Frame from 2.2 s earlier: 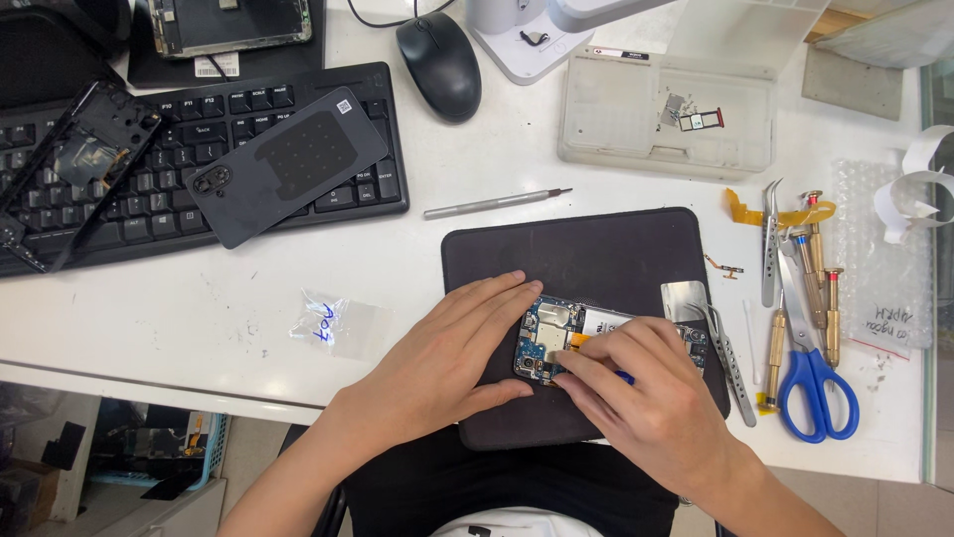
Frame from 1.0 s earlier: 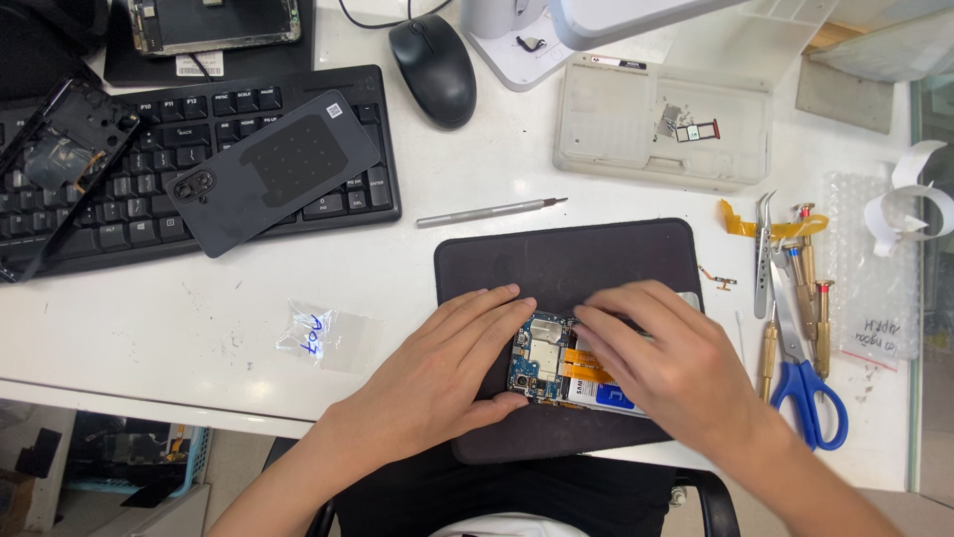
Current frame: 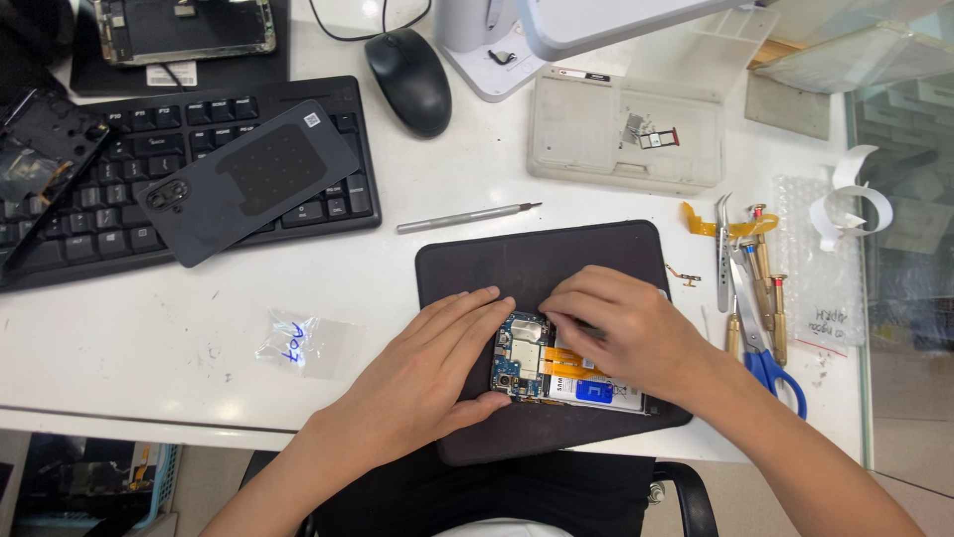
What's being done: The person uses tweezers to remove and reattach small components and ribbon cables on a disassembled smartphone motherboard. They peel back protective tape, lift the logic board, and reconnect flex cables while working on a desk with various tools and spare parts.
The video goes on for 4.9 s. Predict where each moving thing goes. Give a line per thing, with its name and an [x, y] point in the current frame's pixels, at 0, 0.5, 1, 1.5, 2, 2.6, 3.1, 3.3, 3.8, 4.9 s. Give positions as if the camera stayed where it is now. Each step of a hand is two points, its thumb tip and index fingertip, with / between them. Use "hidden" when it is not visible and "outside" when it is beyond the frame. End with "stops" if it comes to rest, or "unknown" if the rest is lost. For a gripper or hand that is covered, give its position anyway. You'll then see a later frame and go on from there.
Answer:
curved metal tweezers: [705, 379] [705, 379] [705, 379] [705, 379] [705, 379] [705, 379] [705, 379] [705, 379] [681, 365] [544, 316]
left hand: [506, 407]/[506, 305] [506, 409]/[505, 306] [504, 410]/[503, 306] [505, 411]/[504, 307] [505, 411]/[504, 307] [501, 408]/[504, 309] [499, 416]/[509, 311] [501, 419]/[511, 310] [496, 429]/[488, 375] [500, 430]/[499, 338]
right hand: [549, 326]/[543, 307] [553, 317]/[544, 304] [551, 344]/[543, 317] [548, 340]/[544, 319] [543, 328]/[547, 314] [631, 345]/[623, 312] [745, 358]/[753, 331] [692, 372]/[715, 340] [678, 374]/[681, 345] [589, 367]/[563, 328]

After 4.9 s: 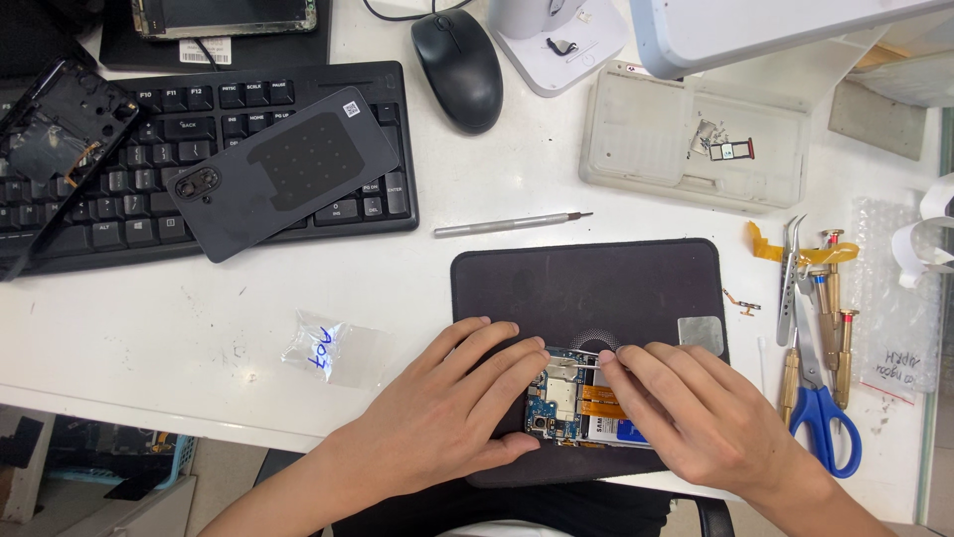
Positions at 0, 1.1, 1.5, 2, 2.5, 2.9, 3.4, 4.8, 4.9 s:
opened smartphone chassis with battery: [619, 400] [620, 409] [623, 407] [624, 405] [625, 408] [627, 408] stops
blue logic board: [556, 395] [556, 395] [562, 405] [564, 402] [562, 406] [584, 385] [628, 290] [652, 299] [652, 299]
curved metal tweezers: [614, 367] [651, 363] [613, 356] [605, 343] [606, 348] [644, 335] [697, 236] [620, 486] [619, 481]
left hand: [534, 454]/[541, 359] [531, 455]/[546, 363] [532, 453]/[548, 354] [535, 455]/[552, 349] [535, 457]/[552, 349] [536, 457]/[553, 337] [534, 460]/[555, 329] [541, 473]/[558, 343] [541, 472]/[557, 343]
right hand: [632, 395]/[610, 352] [632, 370]/[617, 335] [564, 387]/[568, 344] [552, 371]/[585, 353] [555, 372]/[584, 364] [598, 359]/[607, 368] [648, 256]/[653, 257] [581, 476]/[583, 450] [579, 468]/[584, 445]

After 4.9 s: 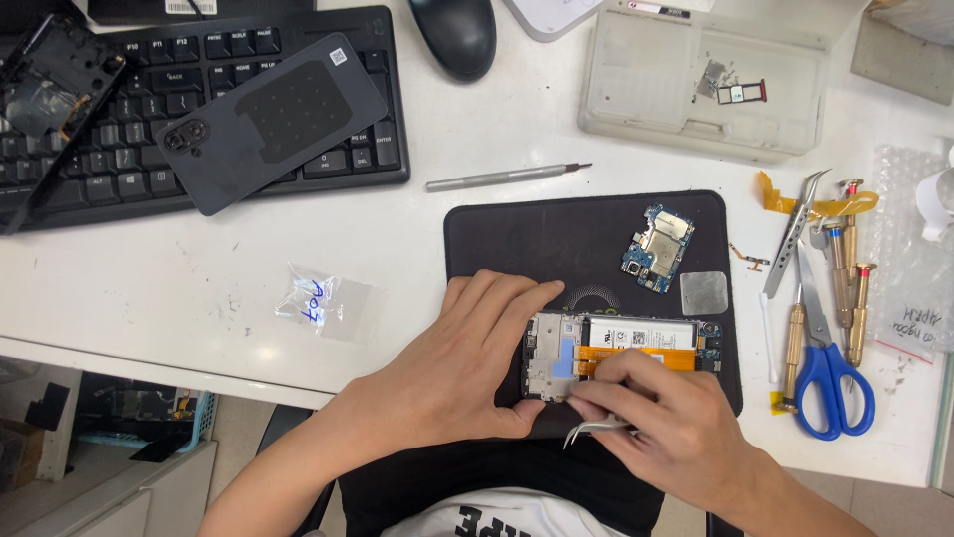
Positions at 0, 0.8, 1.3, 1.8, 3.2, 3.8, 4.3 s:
curved metal tweezers: [614, 427] [619, 400] [595, 399] [590, 401] stops
left hand: [534, 416]/[552, 286] [530, 410]/[571, 294] [527, 397]/[578, 301] stops
right hand: [574, 414]/[579, 391] [644, 414]/[626, 375] [634, 429]/[606, 390] [633, 438]/[602, 393] [635, 423]/[596, 376] [641, 435]/[599, 381] [640, 430]/[596, 377]

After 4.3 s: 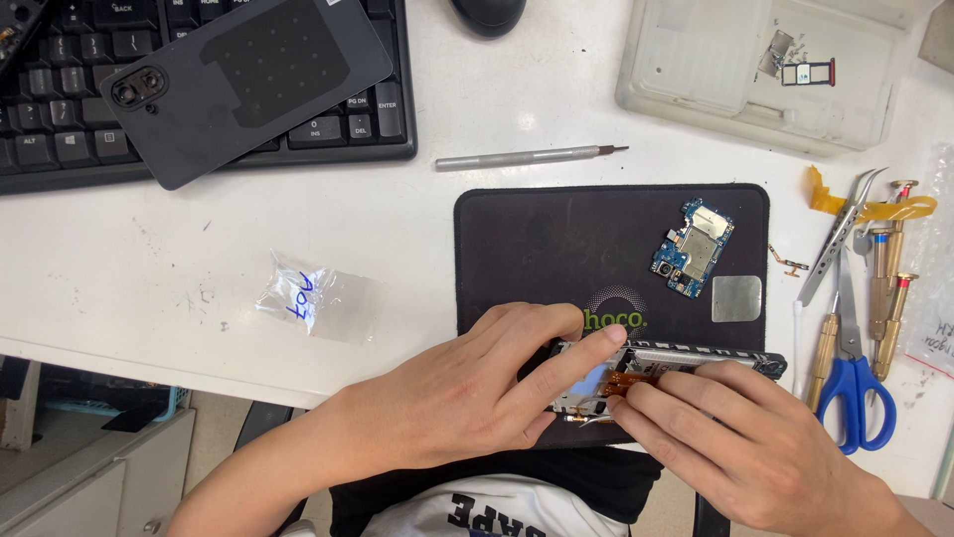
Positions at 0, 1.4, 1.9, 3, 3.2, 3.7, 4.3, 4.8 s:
opened smartphone chassis with battery: [662, 376] [630, 375] [580, 392] [572, 374] stops
curved metal tweezers: [605, 418] [724, 375] [646, 469] [665, 368] stops
left hand: [546, 413]/[617, 331] [513, 351]/[609, 239] [602, 519]/[520, 391] [535, 445]/[566, 364] [548, 457]/[567, 371] [547, 454]/[564, 372] [542, 451]/[562, 372] [538, 450]/[565, 372]
right hand: [665, 457]/[620, 395] [718, 392]/[710, 364] [642, 462]/[639, 440] [675, 396]/[681, 364] [675, 391]/[678, 359] [674, 383]/[681, 357] stops

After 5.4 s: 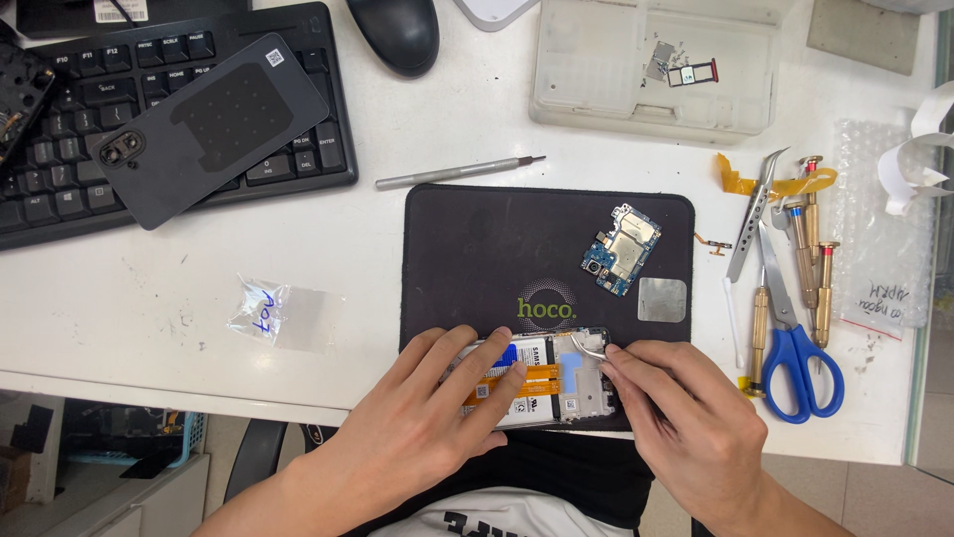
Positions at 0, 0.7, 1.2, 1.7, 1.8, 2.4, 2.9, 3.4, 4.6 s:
curved metal tweezers: [602, 357] [601, 360] [600, 361] [596, 359] [596, 362] [597, 361] [599, 358] [664, 380] [604, 408]
small thin flex cable: [556, 331] [556, 331] [556, 331] [556, 331] [556, 331] [556, 331] [554, 335] [564, 339] [579, 344]
left hand: [499, 454]/[509, 375] [496, 454]/[509, 379] [495, 454]/[510, 376] [496, 453]/[509, 378] [496, 453]/[509, 378] [495, 455]/[510, 381] [496, 456]/[509, 383] [549, 385]/[543, 333] [578, 353]/[572, 348]
right hand: [613, 373]/[616, 349] [611, 380]/[611, 355] [612, 380]/[613, 355] [606, 381]/[606, 356] [604, 380]/[604, 357] [606, 381]/[608, 355] [606, 376]/[608, 349] [641, 382]/[646, 352] [609, 421]/[621, 395]

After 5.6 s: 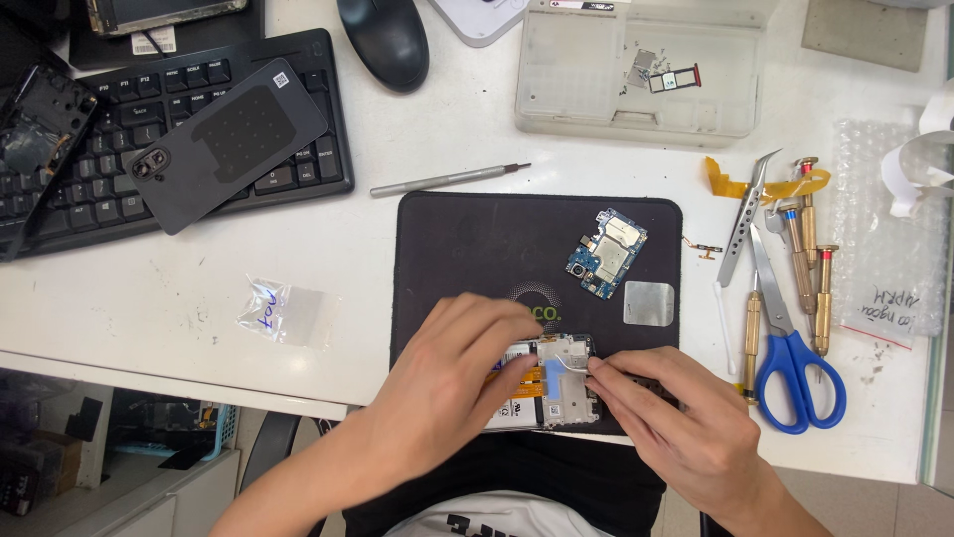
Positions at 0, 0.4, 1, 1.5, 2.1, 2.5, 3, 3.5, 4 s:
small thin flex cable: [547, 337] [543, 340] [543, 340] [544, 335] [552, 335] [554, 333] [549, 327] [545, 323] [535, 298]
left hand: [531, 366]/[535, 332] [525, 400]/[526, 351] [501, 389]/[529, 339] [503, 386]/[533, 334] [521, 373]/[536, 336] [543, 347]/[540, 330] [541, 333]/[533, 323] [541, 329]/[532, 319] [534, 304]/[528, 299]

